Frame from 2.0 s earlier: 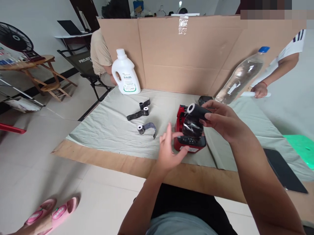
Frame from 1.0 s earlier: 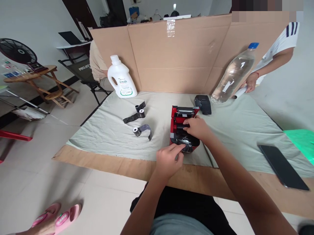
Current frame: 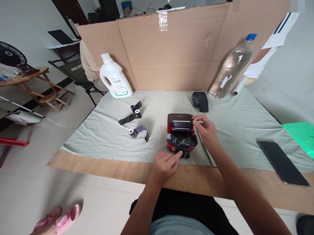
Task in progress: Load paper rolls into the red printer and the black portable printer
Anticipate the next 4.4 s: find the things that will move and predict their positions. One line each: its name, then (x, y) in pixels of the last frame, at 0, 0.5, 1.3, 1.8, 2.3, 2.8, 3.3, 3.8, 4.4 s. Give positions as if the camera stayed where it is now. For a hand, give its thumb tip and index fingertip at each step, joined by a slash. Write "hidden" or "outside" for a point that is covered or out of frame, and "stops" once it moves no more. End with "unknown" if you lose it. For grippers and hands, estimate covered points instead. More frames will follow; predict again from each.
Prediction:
red printer with black lid: (181, 133) (181, 132) (181, 133) (174, 92) (172, 94) stops
black portable printer: (200, 101) (200, 101) (200, 101) (200, 101) (200, 101) (193, 110) (188, 136) stops
left hand: (175, 156)/(182, 153) (178, 157)/(180, 157) (170, 140)/(170, 131) unknown
right hand: (194, 122)/(193, 120) (192, 131)/(192, 119) (190, 152)/(194, 132) (178, 99)/(180, 86) (185, 98)/(189, 89) (190, 117)/(202, 102) (182, 143)/(200, 129) stops

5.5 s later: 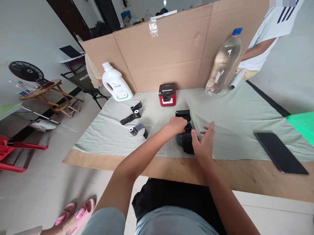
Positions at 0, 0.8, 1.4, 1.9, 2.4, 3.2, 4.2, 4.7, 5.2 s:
black paper roll with white core: (133, 131) (133, 131) (133, 131) (133, 131) (132, 131) (182, 125) (187, 126) stops
black paper roll with white core: (187, 127) (130, 120) stops
left hand: (182, 131)/(183, 130) (131, 123)/(127, 124) (132, 109)/(131, 107) (139, 112)/(138, 110) (136, 132)/(133, 132) (178, 128)/(185, 125) (179, 128)/(183, 128) (178, 128)/(185, 127) (184, 129)/(186, 127)
right hand: (193, 130)/(213, 121) (204, 129)/(211, 123) (204, 128)/(209, 123) (203, 128)/(205, 124) (199, 129)/(198, 125) (192, 143)/(195, 139) (195, 140)/(199, 137) (196, 141)/(199, 137) (195, 146)/(198, 141)

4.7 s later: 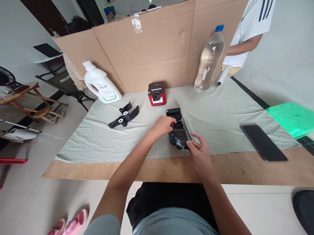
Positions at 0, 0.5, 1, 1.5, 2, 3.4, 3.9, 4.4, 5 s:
black portable printer: (177, 130) (177, 130) (177, 129) (178, 133) (177, 132) (175, 130) (184, 100) (184, 96) (183, 93)
left hand: (169, 127)/(176, 125) (175, 128)/(178, 125) (174, 119)/(172, 115) (172, 128)/(173, 128) (173, 129)/(172, 120) (174, 130)/(175, 123) (179, 140)/(179, 130) (180, 140)/(180, 129) (176, 138)/(177, 127)
right hand: (187, 139)/(190, 135) (187, 144)/(189, 139) (185, 143)/(188, 137) (186, 145)/(189, 139) (181, 126)/(181, 122) (168, 140)/(178, 130) (180, 106)/(187, 101) unknown

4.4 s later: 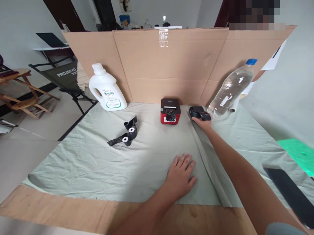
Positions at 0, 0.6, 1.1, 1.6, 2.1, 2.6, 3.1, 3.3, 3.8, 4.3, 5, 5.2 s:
red printer with black lid: (170, 112) (170, 112) (171, 111) (185, 151) (186, 154) (185, 154) (184, 151) (184, 150) (184, 152) (182, 159) (181, 151) (179, 150)
black paper roll with white core: hidden hidden hidden hidden hidden hidden (185, 152) (185, 152) (182, 150) (145, 141) (133, 145) (133, 145)
left hand: (198, 178)/(195, 162) (193, 175)/(194, 160) (162, 111)/(163, 107) (176, 165)/(171, 149) (180, 173)/(176, 164) (179, 173)/(176, 166) (179, 173)/(182, 166) (178, 175)/(182, 168) (169, 172)/(175, 162) (160, 151)/(164, 148) (165, 153)/(168, 150) (165, 152)/(169, 150)

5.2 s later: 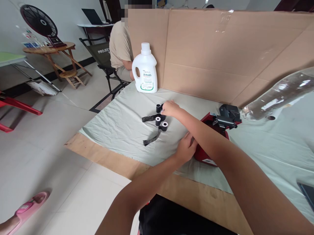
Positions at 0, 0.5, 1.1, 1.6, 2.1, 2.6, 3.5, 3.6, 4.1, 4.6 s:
red printer with black lid: (214, 140) (212, 144) (218, 140) (218, 141) (217, 142) (216, 144) stops
black paper roll with white core: (163, 112) (172, 106) (215, 139) (209, 137) (215, 146) hidden hidden hidden hidden hidden
left hand: (197, 138)/(200, 138) (192, 132)/(190, 129) (217, 162)/(222, 162) (220, 157)/(222, 157) (218, 161)/(223, 161) (217, 164)/(222, 164) (207, 142)/(204, 128) stops
right hand: (162, 114)/(163, 112) (176, 106)/(170, 101) (220, 140)/(212, 135) (211, 139)/(205, 136) (240, 124)/(236, 122) (233, 144)/(236, 136) (232, 146)/(232, 136) (232, 146)/(231, 136) (230, 148)/(230, 136) (229, 149)/(229, 135)

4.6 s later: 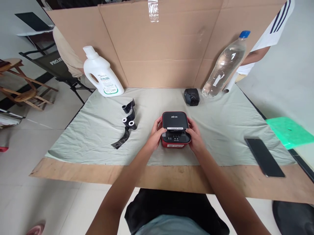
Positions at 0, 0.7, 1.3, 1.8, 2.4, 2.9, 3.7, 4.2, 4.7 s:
red printer with black lid: (175, 129) (175, 129) (175, 129) (175, 129) (175, 128) (169, 94) stops
black portable printer: (192, 97) (192, 97) (192, 97) (192, 97) (192, 97) (192, 97) (189, 95) (179, 128) (180, 135)
left hand: (166, 130)/(164, 118) (166, 129)/(163, 118) (166, 129)/(163, 117) (171, 134)/(171, 124) (172, 137)/(171, 131) (166, 96)/(166, 91) (163, 103)/(158, 96) (170, 130)/(171, 121) (169, 142)/(176, 133)
right hand: (185, 129)/(185, 117) (186, 128)/(185, 118) (186, 128)/(185, 118) (187, 130)/(187, 121) (187, 134)/(185, 123) (177, 96)/(176, 88) (186, 99)/(198, 89) (177, 134)/(188, 117) (176, 142)/(190, 127)

